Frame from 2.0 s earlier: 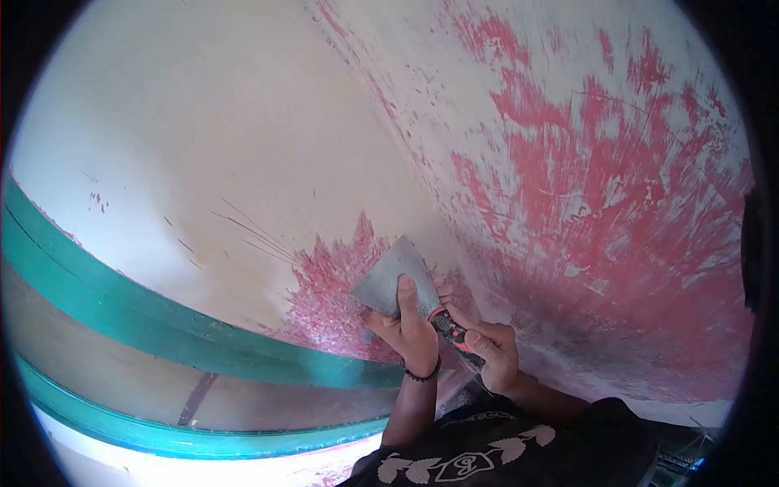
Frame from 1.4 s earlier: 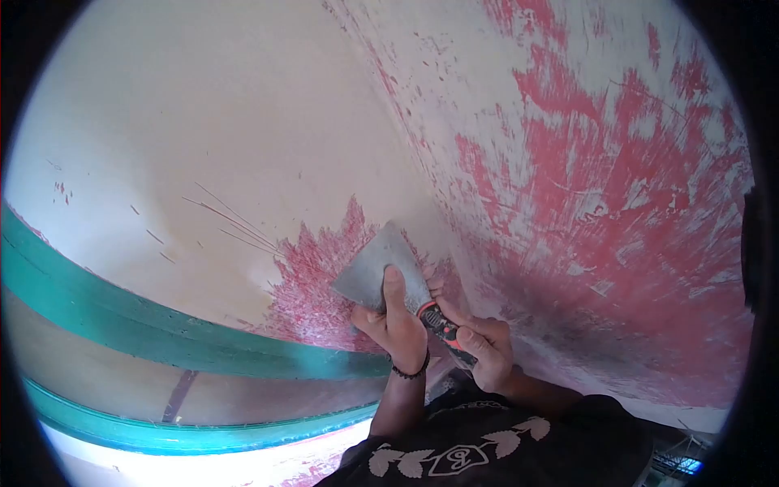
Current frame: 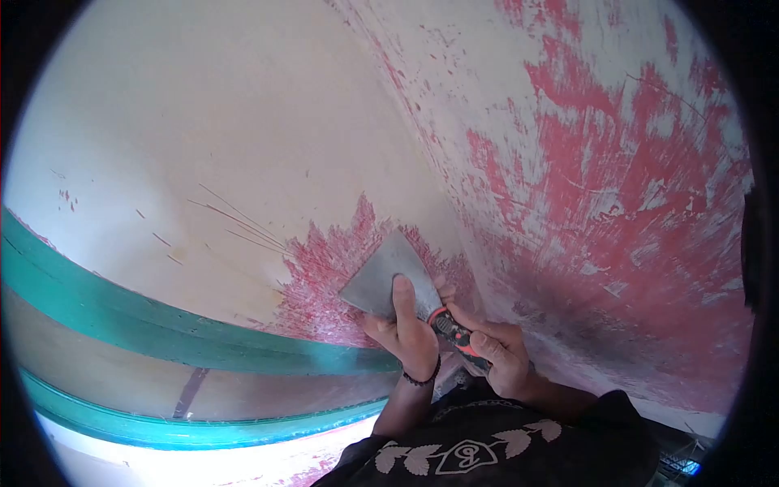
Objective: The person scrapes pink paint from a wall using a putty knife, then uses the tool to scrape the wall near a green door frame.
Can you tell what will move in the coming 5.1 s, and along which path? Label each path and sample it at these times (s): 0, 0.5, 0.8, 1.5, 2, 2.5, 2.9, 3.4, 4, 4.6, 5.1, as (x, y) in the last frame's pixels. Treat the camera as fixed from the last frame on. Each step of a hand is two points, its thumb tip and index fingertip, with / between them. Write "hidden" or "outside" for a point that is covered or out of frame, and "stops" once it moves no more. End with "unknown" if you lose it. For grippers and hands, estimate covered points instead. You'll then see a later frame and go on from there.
putty knife with black and orange handle: (422, 297) (416, 273) (418, 293) (424, 294) (419, 283) (425, 295) (419, 283) (425, 293) (430, 292) (429, 284) (427, 272)
left hand: (398, 274)/(404, 268) (388, 253)/(390, 244) (392, 272)/(399, 263) (401, 269)/(405, 260) (392, 264)/(399, 255) (397, 272)/(403, 258) (392, 261)/(397, 247) (402, 267)/(405, 250) (403, 273)/(417, 263) (402, 266)/(406, 254) (393, 252)/(407, 246)
right hand: (475, 332)/(450, 303) (473, 320)/(445, 299) (479, 334)/(449, 306) (483, 322)/(453, 296) (476, 325)/(447, 296) (479, 331)/(448, 305) (471, 320)/(445, 295) (470, 326)/(447, 294) (478, 330)/(454, 307) (476, 319)/(452, 294) (476, 309)/(450, 288)

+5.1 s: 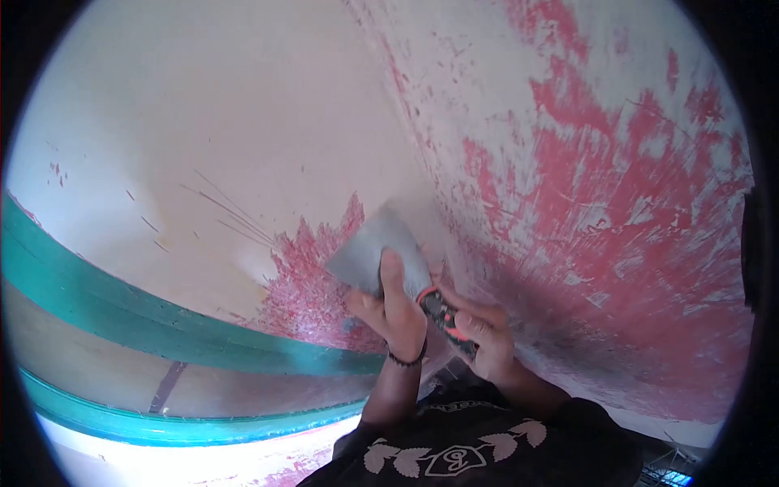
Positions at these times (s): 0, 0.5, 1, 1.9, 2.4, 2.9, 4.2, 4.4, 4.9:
putty knife with black and orange handle: (413, 275) (414, 293) (414, 277) (414, 282) (417, 266) (419, 289) (423, 295) (418, 289) (420, 298)
left hand: (381, 253)/(393, 248) (394, 271)/(404, 266) (388, 253)/(393, 251) (390, 252)/(405, 261) (389, 249)/(404, 249) (390, 269)/(410, 281) (395, 272)/(408, 270) (394, 267)/(404, 263) (397, 275)/(409, 274)

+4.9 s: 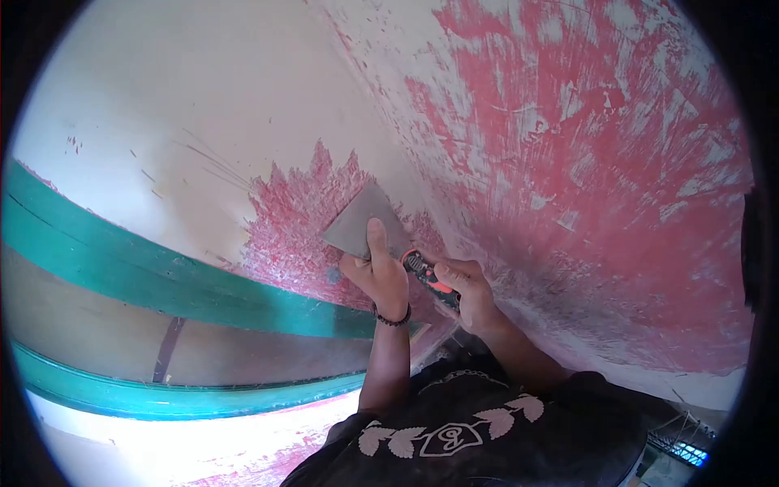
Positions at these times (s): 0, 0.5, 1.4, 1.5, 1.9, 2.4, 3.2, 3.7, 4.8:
putty knife with black and orange handle: (396, 240) (397, 236) (397, 229) (396, 221) (394, 199) (396, 230) (395, 225) (395, 223) (388, 225)
left hand: (369, 217)/(383, 218) (373, 214)/(385, 215) (372, 207)/(380, 204) (372, 199)/(379, 195) (369, 186)/(375, 186) (372, 210)/(384, 205) (370, 206)/(383, 203) (365, 200)/(374, 195) (352, 204)/(368, 206)
right hand: (441, 259)/(415, 249) (437, 260)/(413, 247) (440, 248)/(415, 239) (439, 247)/(412, 237) (439, 226)/(411, 215) (440, 252)/(417, 240) (440, 250)/(413, 237) (440, 251)/(413, 238) (434, 254)/(406, 241)

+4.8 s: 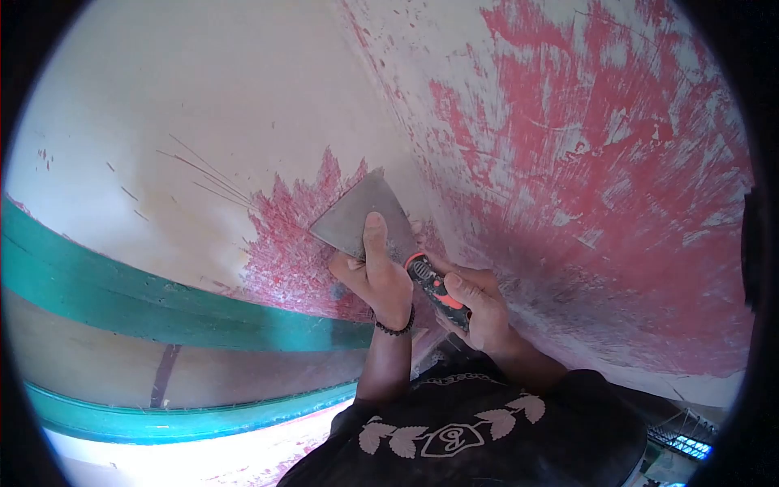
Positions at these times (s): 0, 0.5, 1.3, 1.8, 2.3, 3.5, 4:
putty knife with black and orange handle: (400, 240) (395, 244) (406, 240) (402, 240) (406, 238) (395, 244) (396, 200)
left hand: (361, 218)/(377, 219) (372, 217)/(387, 220) (376, 222)/(386, 220) (370, 213)/(389, 222) (376, 211)/(391, 210) (365, 214)/(384, 220) (362, 182)/(384, 194)
right hand: (450, 271)/(418, 255) (444, 274)/(416, 261) (460, 269)/(426, 255) (451, 274)/(418, 258) (452, 270)/(422, 253) (448, 270)/(415, 260) (454, 232)/(416, 222)

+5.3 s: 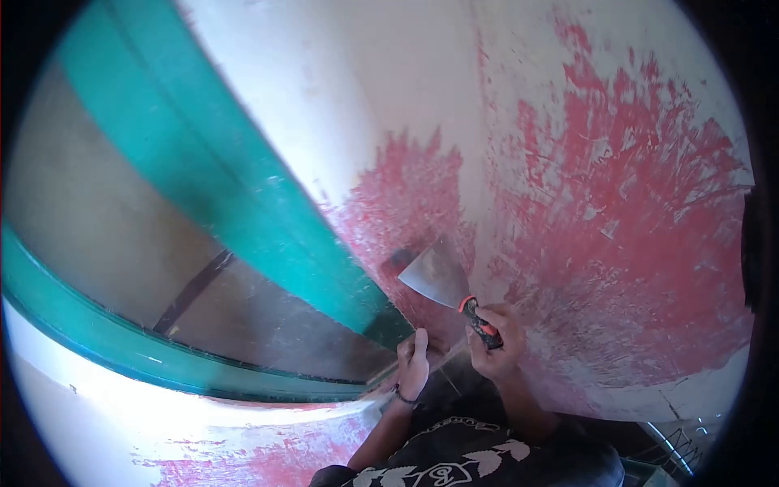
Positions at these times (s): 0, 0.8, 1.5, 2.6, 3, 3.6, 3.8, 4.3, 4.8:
putty knife with black and orange handle: (453, 290) (404, 258) (412, 255) (401, 234) (409, 255) (420, 227) (422, 234) (428, 234) (422, 223)
left hand: (423, 328)/(439, 339) (412, 271)/(430, 250) (426, 249)/(426, 236) (418, 218)/(416, 212) (426, 245)/(426, 232) (434, 216)/(437, 207) (436, 223)/(439, 214) (445, 221)/(444, 211) (438, 218)/(442, 206)
right hand: (472, 326)/(482, 308) (416, 322)/(421, 280) (432, 318)/(431, 272) (412, 294)/(419, 248) (427, 300)/(428, 262) (440, 276)/(444, 229) (439, 285)/(442, 242) (447, 284)/(450, 238) (440, 277)/(444, 231)

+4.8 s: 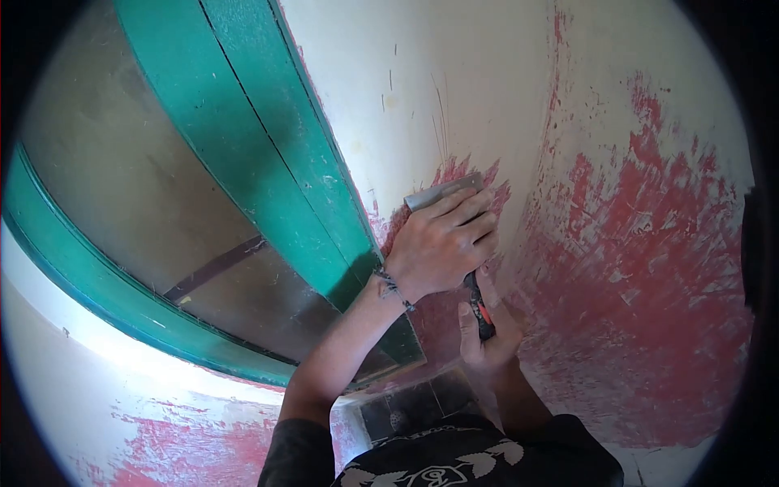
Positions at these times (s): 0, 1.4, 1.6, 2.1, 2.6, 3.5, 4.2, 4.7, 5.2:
putty knife with black and orange handle: (461, 252) (486, 253) (487, 246) (503, 242) (500, 256) (502, 253) (503, 249) (476, 302) (489, 343)
left hand: (477, 250)/(484, 240) (506, 247)/(510, 235) (503, 244)/(509, 231) (515, 238)/(521, 223) (511, 252)/(515, 240) (513, 249)/(518, 236) (513, 241)/(520, 230) (481, 305)/(490, 291) (475, 356)/(475, 343)
right hand: (465, 307)/(481, 265) (496, 312)/(509, 257) (494, 304)/(504, 257) (506, 294)/(522, 243) (505, 303)/(519, 257) (506, 297)/(525, 249) (510, 296)/(524, 247) (480, 334)/(487, 304) (487, 362)/(497, 345)

